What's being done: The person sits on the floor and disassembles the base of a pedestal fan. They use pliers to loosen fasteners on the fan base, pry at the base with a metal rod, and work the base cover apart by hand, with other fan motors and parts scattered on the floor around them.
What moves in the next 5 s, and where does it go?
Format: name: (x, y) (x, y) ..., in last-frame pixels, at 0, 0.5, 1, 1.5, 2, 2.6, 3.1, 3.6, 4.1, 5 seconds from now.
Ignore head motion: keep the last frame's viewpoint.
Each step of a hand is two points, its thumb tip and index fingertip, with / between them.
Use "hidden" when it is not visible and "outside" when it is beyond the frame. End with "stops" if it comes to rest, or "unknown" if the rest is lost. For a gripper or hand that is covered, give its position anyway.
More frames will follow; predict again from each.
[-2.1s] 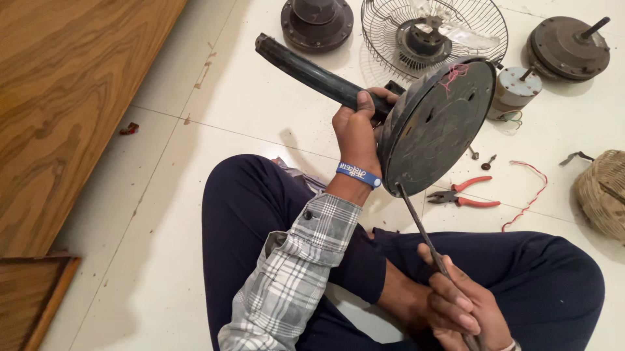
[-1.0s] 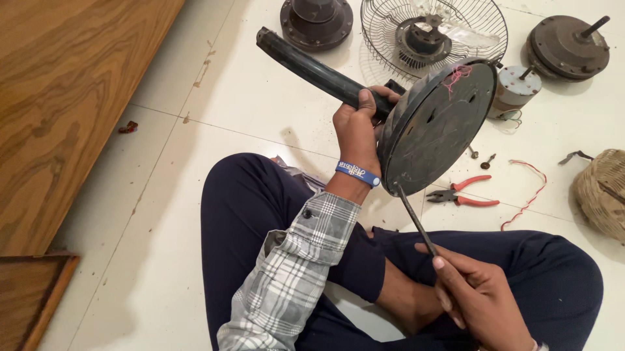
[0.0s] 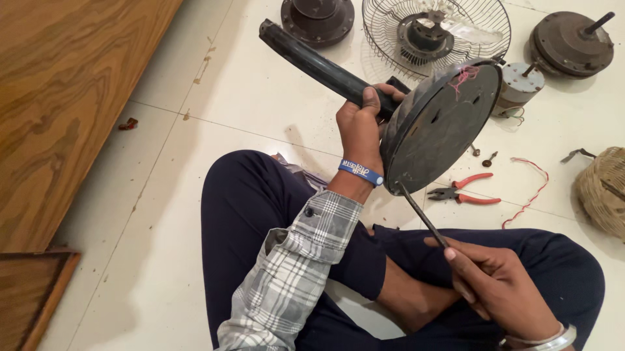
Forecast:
black round fan base with curved bracket: (436, 124) (438, 128) (434, 128) (435, 126) (433, 129) (434, 128) (427, 112) (429, 113) (429, 114) (434, 125)
metal rod with loop handle: (448, 251) (446, 255) (449, 253) (453, 248) (451, 247) (446, 255) (435, 260) (433, 261) (432, 259) (448, 253)
left hand: (369, 85)/(392, 91) (378, 88)/(398, 94) (373, 87)/(393, 93) (373, 86)/(395, 91) (382, 91)/(401, 98) (378, 93)/(398, 96) (346, 88)/(369, 89) (347, 90)/(370, 91) (348, 90)/(371, 92) (362, 92)/(385, 97)
right hand: (450, 250)/(432, 246) (441, 259)/(440, 237) (448, 247)/(424, 247) (453, 242)/(434, 244) (442, 247)/(433, 232) (445, 262)/(444, 242) (444, 251)/(418, 256) (440, 252)/(415, 257) (440, 252)/(414, 257) (443, 265)/(448, 243)

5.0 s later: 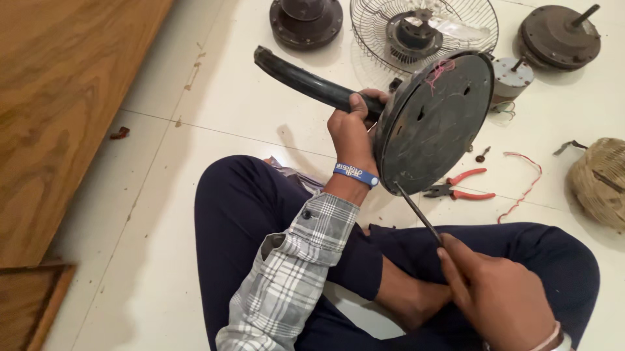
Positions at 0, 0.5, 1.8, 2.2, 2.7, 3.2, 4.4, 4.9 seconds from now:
black round fan base with curved bracket: (428, 122) (412, 100) (401, 101) (403, 105) (404, 120) (409, 124) (414, 128) (415, 127)
metal rod with loop handle: (446, 249) (465, 201) (403, 189) stops
red-handled pliers: (452, 187) (452, 187) (450, 186) (453, 176) (406, 231) (389, 218) (395, 215) (398, 215)
left hand: (355, 92)/(378, 96) (328, 88)/(349, 86) (318, 87)/(339, 86) (320, 83)/(344, 86) (333, 82)/(358, 89) (346, 85)/(367, 93) (355, 86)/(375, 93) (355, 86)/(376, 93)
right hand: (442, 260)/(446, 239) (453, 207)/(450, 190) (447, 202)/(455, 182) (446, 198)/(436, 179) (411, 269)/(384, 243) (391, 235)/(376, 232) (401, 235)/(377, 221) (410, 244)/(377, 219)

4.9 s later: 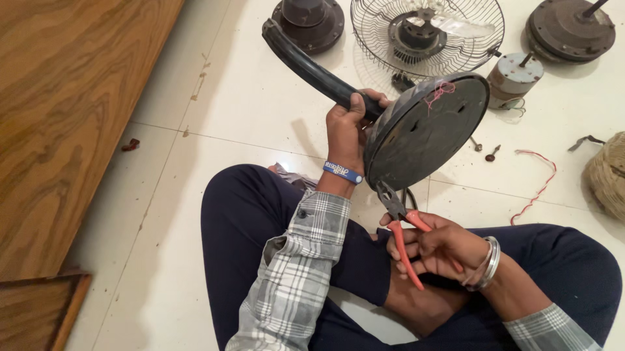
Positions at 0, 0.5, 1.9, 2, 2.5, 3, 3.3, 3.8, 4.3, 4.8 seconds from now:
right hand: (419, 248)/(384, 223) (421, 239)/(387, 226) (407, 260)/(380, 240) (407, 256)/(381, 238) (404, 239)/(392, 244) (433, 248)/(385, 216) (425, 243)/(380, 225) (404, 246)/(388, 234) (401, 223)/(421, 221) (415, 248)/(383, 231)

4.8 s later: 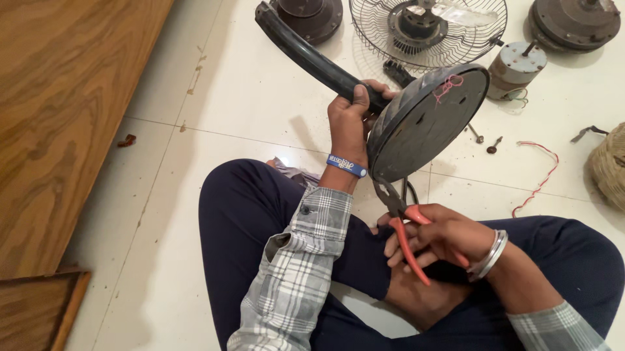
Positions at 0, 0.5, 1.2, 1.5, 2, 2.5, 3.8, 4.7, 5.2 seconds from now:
right hand: (415, 241)/(383, 225) (423, 226)/(385, 219) (407, 214)/(419, 208) (413, 238)/(392, 221) (421, 237)/(384, 222) (427, 239)/(395, 222) (415, 243)/(396, 228) (425, 228)/(387, 211) (425, 231)/(384, 214)

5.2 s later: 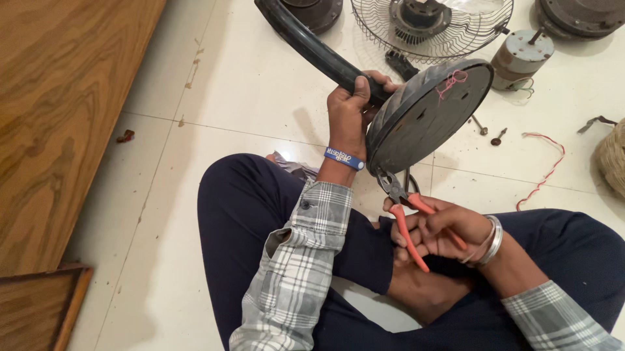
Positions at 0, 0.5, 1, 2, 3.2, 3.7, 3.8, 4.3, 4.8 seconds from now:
black round fan base with curved bracket: (422, 113) (424, 117) (417, 110) (413, 138) (398, 149) (402, 160) (408, 157) (373, 151) (384, 131)
red-handled pliers: (404, 203) (404, 206) (419, 197) (467, 180) (479, 195) (462, 185) (458, 189) (445, 179) (449, 175)
left hand: (362, 74)/(383, 79) (368, 75)/(386, 82) (369, 76)/(382, 79) (336, 114)/(310, 118) (352, 108)/(341, 123) (384, 145)/(378, 150) (391, 143)/(395, 138) (356, 142)/(339, 124) (335, 159)/(330, 135)
right hand: (427, 225)/(386, 208) (400, 212)/(389, 220) (422, 203)/(432, 190) (446, 199)/(456, 180) (477, 202)/(487, 197) (454, 184)/(466, 179) (452, 192)/(462, 187) (436, 192)/(443, 177) (433, 188)/(444, 174)

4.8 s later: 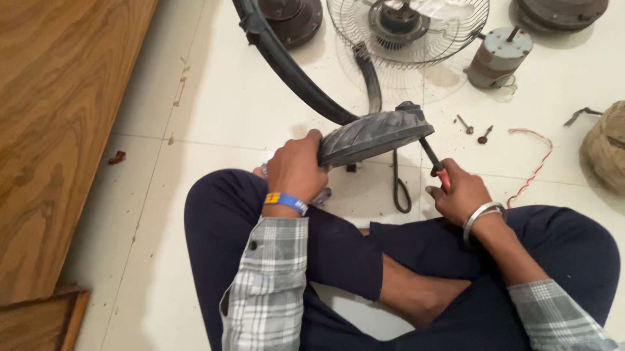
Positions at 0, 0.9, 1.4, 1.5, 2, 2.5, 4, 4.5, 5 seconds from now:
black round fan base with curved bracket: (373, 136) (362, 128) (364, 136) (364, 135) (369, 132) (367, 132) (327, 130) (338, 130) (359, 125)
red-handled pliers: (442, 175) (438, 178) (421, 183) (422, 185) (435, 172) (419, 188) (411, 185) (415, 184) (433, 167)
left hand: (326, 166)/(319, 143) (348, 132)/(324, 84) (358, 137)/(335, 91) (358, 136)/(335, 92) (364, 130)/(341, 87) (360, 131)/(337, 88) (309, 125)/(289, 83) (323, 122)/(301, 81) (348, 116)/(321, 76)
right hand: (428, 189)/(438, 174) (449, 197)/(419, 189) (431, 201)/(395, 193) (426, 202)/(408, 196) (439, 179)/(444, 160) (438, 212)/(404, 194) (434, 211)/(387, 196) (403, 192)/(404, 197) (434, 174)/(435, 154)

